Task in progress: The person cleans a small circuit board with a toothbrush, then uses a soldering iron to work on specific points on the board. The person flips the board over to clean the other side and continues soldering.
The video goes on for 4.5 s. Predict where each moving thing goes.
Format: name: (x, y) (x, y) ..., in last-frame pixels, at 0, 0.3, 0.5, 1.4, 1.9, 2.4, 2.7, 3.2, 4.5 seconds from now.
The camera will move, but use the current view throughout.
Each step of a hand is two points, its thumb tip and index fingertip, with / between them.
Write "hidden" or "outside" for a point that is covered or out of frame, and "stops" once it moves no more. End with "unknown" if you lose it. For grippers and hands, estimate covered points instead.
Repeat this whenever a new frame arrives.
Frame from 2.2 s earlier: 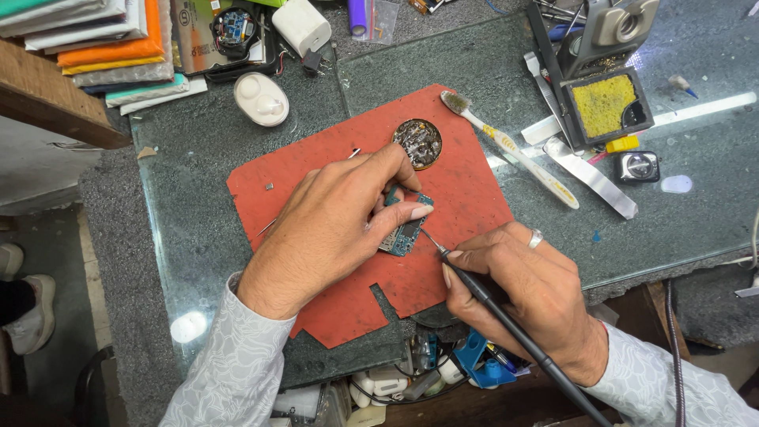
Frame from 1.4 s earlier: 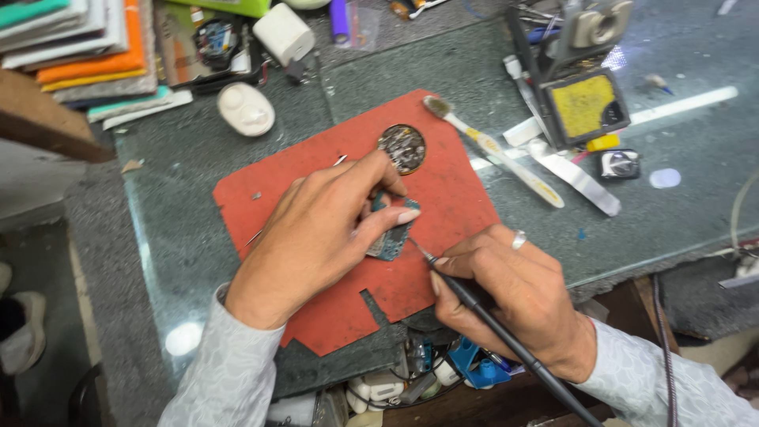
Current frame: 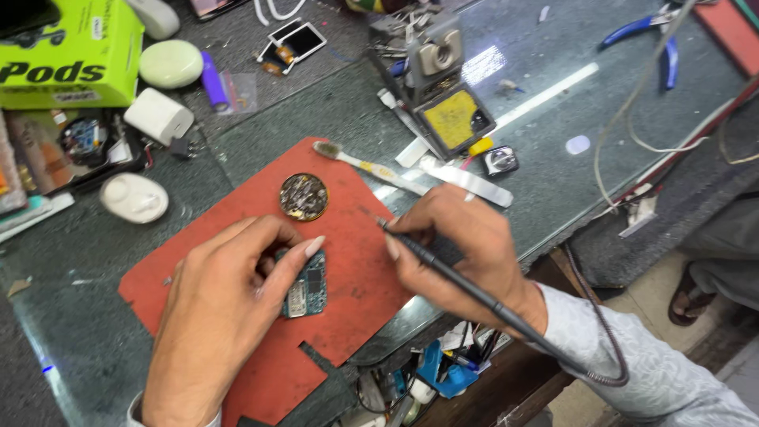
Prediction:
small blue-green circuit board: (301, 282) (304, 284) (304, 287) (296, 287) (298, 291) (298, 291) (288, 294) stops
black soldering iron: (484, 298) (494, 248) (492, 237) (422, 261) (419, 270) (423, 263) (444, 290) (431, 331) (428, 333)
left hand: (313, 249)/(290, 248) (313, 249)/(288, 249) (309, 254)/(288, 257) (299, 294)/(288, 254) (297, 297)/(295, 258) (301, 295)/(296, 259) (293, 297)/(287, 259) (289, 292)/(294, 257) (295, 293)/(293, 253)
right hand: (395, 245)/(402, 228) (388, 235)/(389, 217) (383, 218)/(377, 209) (337, 239)/(329, 222) (339, 249)/(334, 230) (343, 242)/(336, 223) (362, 260)/(356, 245) (356, 309)/(361, 297) (353, 311)/(353, 296)

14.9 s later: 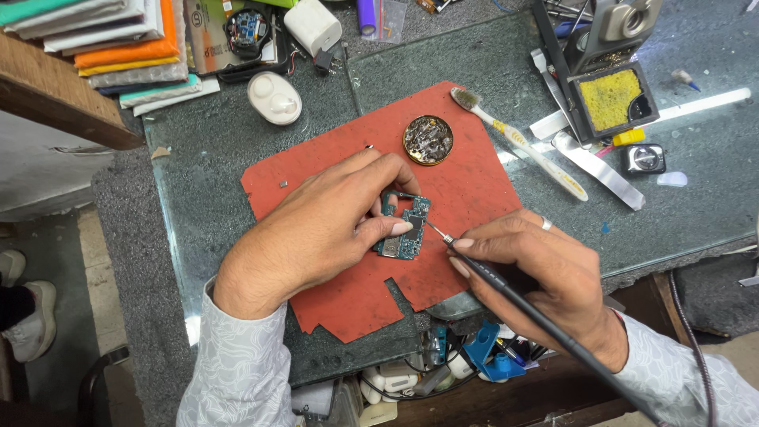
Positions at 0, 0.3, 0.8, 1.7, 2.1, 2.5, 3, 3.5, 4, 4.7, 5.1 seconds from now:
black soldering iron: (537, 318) (550, 327) (516, 335) (497, 338) stops
right hand: (458, 265)/(469, 250) (462, 272)/(486, 269) (447, 281)/(471, 278) (445, 277)/(467, 285) (445, 279)/(466, 285) (446, 279)/(465, 283) (443, 281)/(468, 284) (445, 280)/(468, 284) (440, 284)/(463, 282) stops

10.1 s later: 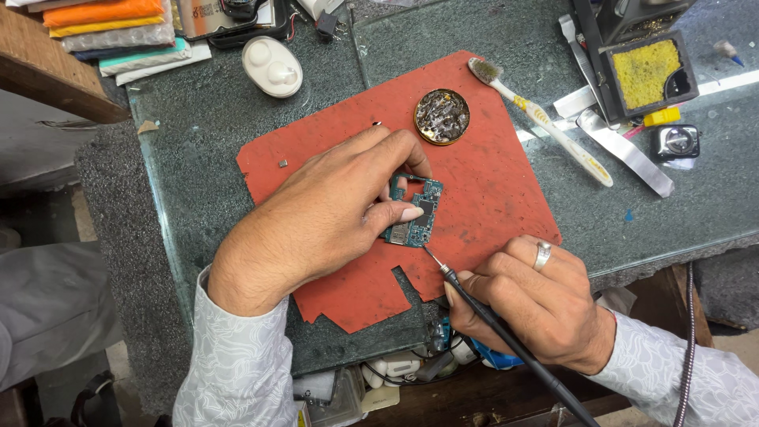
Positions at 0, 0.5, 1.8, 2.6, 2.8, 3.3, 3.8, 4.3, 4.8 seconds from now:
black soldering iron: (510, 339) (510, 339) (509, 340) (512, 339) (511, 338) (520, 342) (617, 239) (589, 203) (584, 198)
right hand: (449, 281)/(470, 281) (451, 281)/(472, 282) (450, 281)/(471, 283) (452, 280)/(472, 279) (453, 279)/(473, 278) (463, 281)/(479, 281) (529, 175)/(530, 156) (497, 138)/(504, 124) (486, 141)/(492, 125)

